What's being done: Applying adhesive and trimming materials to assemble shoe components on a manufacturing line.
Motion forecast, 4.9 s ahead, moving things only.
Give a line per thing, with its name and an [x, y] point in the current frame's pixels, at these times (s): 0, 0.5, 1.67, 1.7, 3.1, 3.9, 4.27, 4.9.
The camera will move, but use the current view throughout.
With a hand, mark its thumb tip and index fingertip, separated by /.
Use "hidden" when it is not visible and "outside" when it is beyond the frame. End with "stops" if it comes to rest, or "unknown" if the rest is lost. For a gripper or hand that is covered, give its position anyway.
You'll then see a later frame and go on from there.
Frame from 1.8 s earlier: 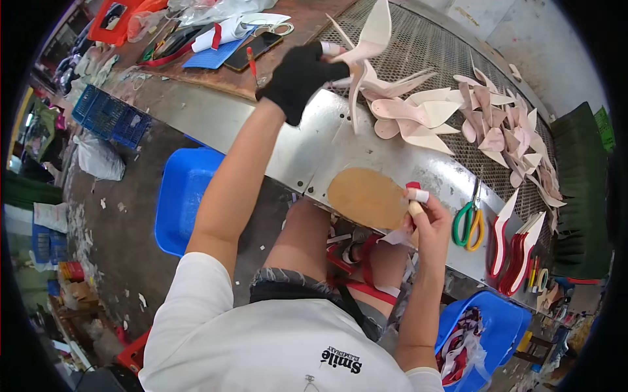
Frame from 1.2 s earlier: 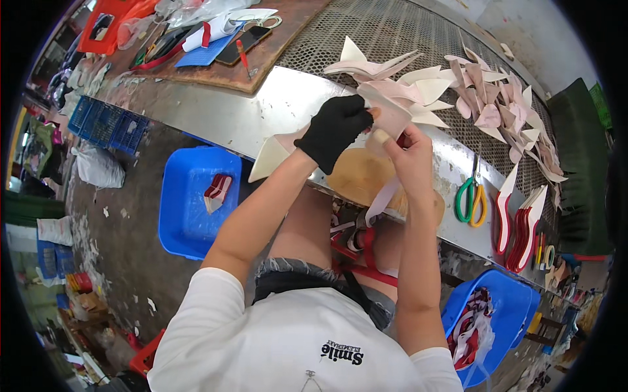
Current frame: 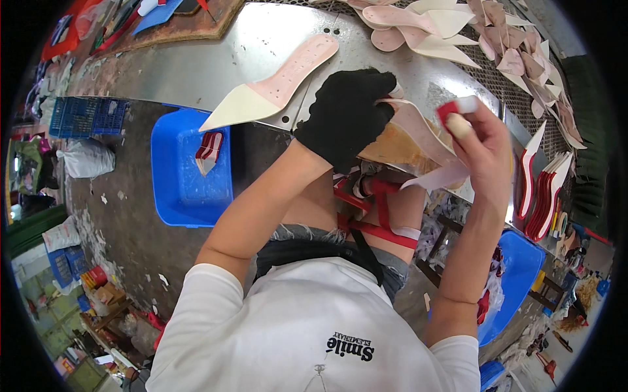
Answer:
pink and cream pointed insole: [406, 118] [408, 123] [411, 125] [411, 124] [433, 153] [418, 174] [430, 168] [430, 137]
red binding tape with white backing: [448, 112] [411, 100] [421, 114] [422, 114] [452, 155] [474, 182] [449, 171] [459, 165]
left hand: [393, 108]/[386, 93] [401, 116]/[393, 96] [394, 107]/[404, 94] [394, 104]/[403, 93] [434, 150]/[440, 136] [446, 155]/[441, 150] [436, 118]/[435, 134] [445, 156]/[442, 133]
right hand: [451, 118]/[446, 109] [418, 110]/[424, 107] [422, 113]/[422, 106] [423, 111]/[422, 107] [452, 163]/[455, 150] [473, 192]/[470, 186] [438, 181]/[449, 170] [439, 161]/[446, 159]

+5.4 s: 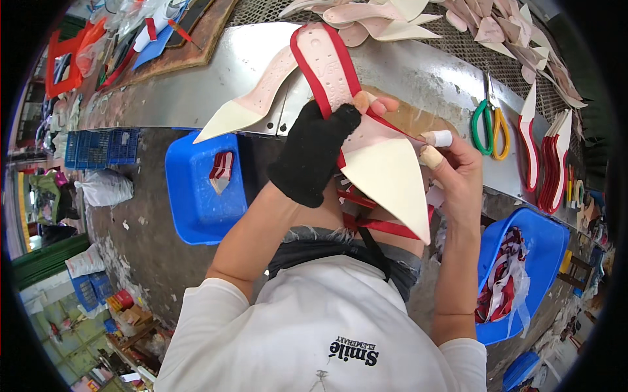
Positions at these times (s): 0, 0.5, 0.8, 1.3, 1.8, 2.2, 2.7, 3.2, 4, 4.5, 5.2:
pink and cream pointed insole: [361, 132] [346, 146] [356, 156] [346, 129] [377, 135] [404, 136] [422, 159] [428, 176] [424, 188] [409, 150] [431, 131]
red binding tape with white backing: [410, 137] [395, 155] [423, 180] [392, 136] [397, 118] [425, 137] [439, 233] [439, 198] [436, 213] [430, 233] [438, 212]
green and yellow handled scissors: [489, 118] [489, 118] [489, 115] [410, 197] [461, 151] [480, 126] stops
left hand: [366, 99]/[378, 109] [336, 102]/[377, 120] [346, 110]/[380, 127] [332, 101]/[351, 107] [378, 114]/[375, 111] [411, 142]/[400, 126] [409, 135]/[405, 142] [414, 168]/[408, 161] [411, 158]/[424, 188] [396, 146]/[393, 97] [396, 177]/[402, 158]
right hand: [422, 152]/[418, 138] [486, 127]/[496, 120] [489, 137]/[500, 134] [390, 223]/[414, 199] [457, 160]/[476, 156] [417, 160]/[415, 170] [410, 153]/[430, 163] [450, 100]/[453, 111] [466, 74]/[439, 75] [407, 157]/[406, 152] [424, 103]/[468, 65]

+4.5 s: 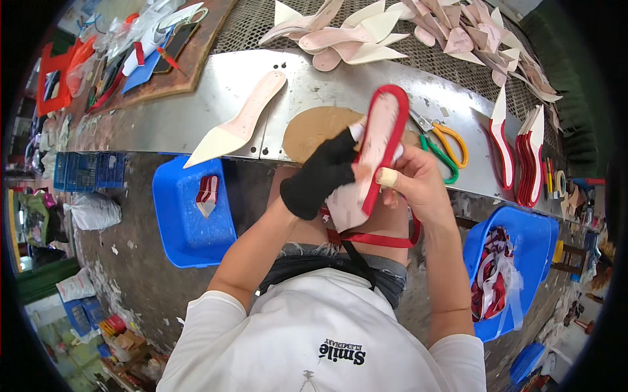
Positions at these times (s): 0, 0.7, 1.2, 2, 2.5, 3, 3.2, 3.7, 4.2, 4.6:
pink and cream pointed insole: [371, 165] [390, 145] [386, 169] [498, 114] [499, 123] [499, 137] stops
red binding tape with white backing: [407, 238] [413, 218] [416, 224] [356, 159] [372, 161] [382, 163] [379, 155] [389, 159] [393, 172] [387, 146]
left hand: [368, 162]/[364, 116] [371, 190]/[375, 172] [364, 201]/[363, 172] [325, 134]/[362, 134] [367, 156]/[377, 145] [372, 145]/[381, 143] [365, 141]/[370, 132] [372, 167]/[373, 152] [366, 168]/[361, 151] [368, 152]/[367, 139]
right hand: [379, 171]/[378, 166] [392, 120]/[432, 80] [423, 96]/[433, 94] [494, 153]/[509, 142] [481, 158]/[499, 146] [402, 177]/[393, 162] [390, 178]/[383, 159] [412, 150]/[403, 143] [413, 151]/[411, 137] [385, 152]/[381, 141]

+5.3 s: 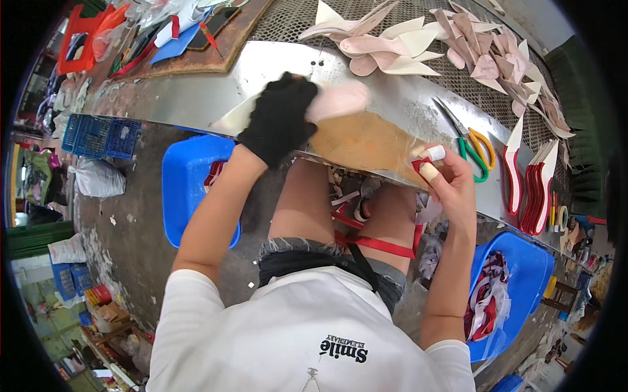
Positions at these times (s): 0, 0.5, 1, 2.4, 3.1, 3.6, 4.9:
pink and cream pointed insole: [309, 106] [371, 123] [365, 125] [375, 131] [383, 141] [392, 151] [405, 161]
red binding tape with white backing: [420, 166] [425, 168] [382, 118] [386, 126] [401, 142] [408, 146] [421, 163]
left hand: [308, 124]/[312, 93] [353, 111]/[352, 86] [358, 119]/[355, 92] [367, 115]/[377, 98] [370, 122]/[388, 117] [385, 134]/[396, 125] [392, 155]/[397, 149]
right hand: [422, 166]/[420, 159] [416, 167]/[418, 161] [385, 119]/[385, 114] [382, 119]/[386, 118] [395, 141]/[404, 136] [413, 145]/[416, 138] [432, 173]/[435, 162]

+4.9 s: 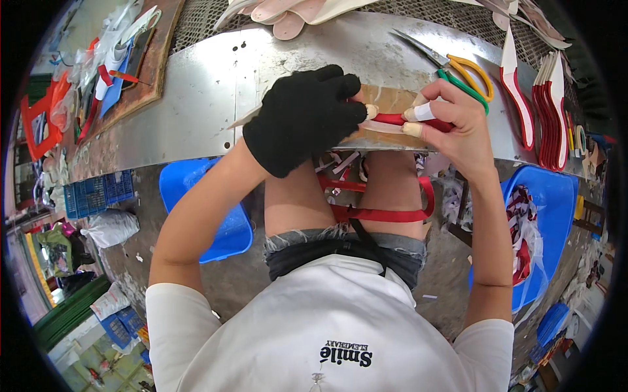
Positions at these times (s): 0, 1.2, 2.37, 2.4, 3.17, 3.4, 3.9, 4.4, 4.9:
pink and cream pointed insole: [368, 124] [333, 152] [348, 153] [350, 154] [328, 146] [311, 146] [312, 156] [269, 150] [284, 144]
red binding tape with white backing: [394, 119] [377, 131] [376, 136] [374, 135] [360, 126] [358, 136] [371, 154] [297, 114] [303, 102]
green and yellow handled scissors: [453, 71] [453, 71] [453, 71] [453, 71] [453, 71] [453, 71] [453, 71] [440, 97] [356, 210]
left hand: [354, 120]/[358, 110] [311, 111]/[331, 117] [322, 108]/[326, 87] [322, 108]/[326, 87] [346, 120]/[364, 95] [304, 103]/[335, 105] [321, 124]/[335, 121] [250, 114]/[276, 112] [253, 112]/[276, 105]
right hand: [413, 126]/[413, 111] [381, 149]/[387, 139] [377, 155]/[382, 142] [377, 154]/[382, 141] [359, 144]/[357, 118] [375, 153]/[370, 132] [406, 119]/[396, 99] [444, 117]/[445, 97] [337, 214]/[356, 184]

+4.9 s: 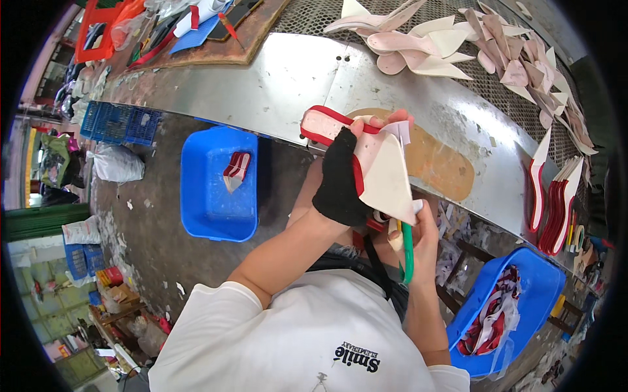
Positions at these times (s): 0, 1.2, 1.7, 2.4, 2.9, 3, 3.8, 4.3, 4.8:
pink and cream pointed insole: [369, 157] [424, 159] [418, 197] [417, 206] [428, 206] [428, 206] [419, 171] [409, 169] [409, 169]
green and yellow handled scissors: [404, 230] [474, 184] [474, 184] [474, 184] [474, 184] [474, 184] [474, 184] [463, 166] [480, 169]
left hand: [355, 120]/[375, 124] [427, 169]/[425, 156] [425, 196]/[423, 189] [418, 207]/[412, 197] [427, 214]/[433, 210] [433, 198]/[439, 207] [418, 188]/[420, 164] [409, 189]/[400, 183] [416, 181]/[408, 180]
right hand: [381, 230]/[399, 213] [433, 173]/[432, 182] [460, 144]/[460, 164] [454, 148]/[458, 153] [465, 132]/[448, 134] [477, 126]/[457, 131] [470, 128]/[460, 131] [474, 189]/[486, 176] [469, 194]/[500, 177]

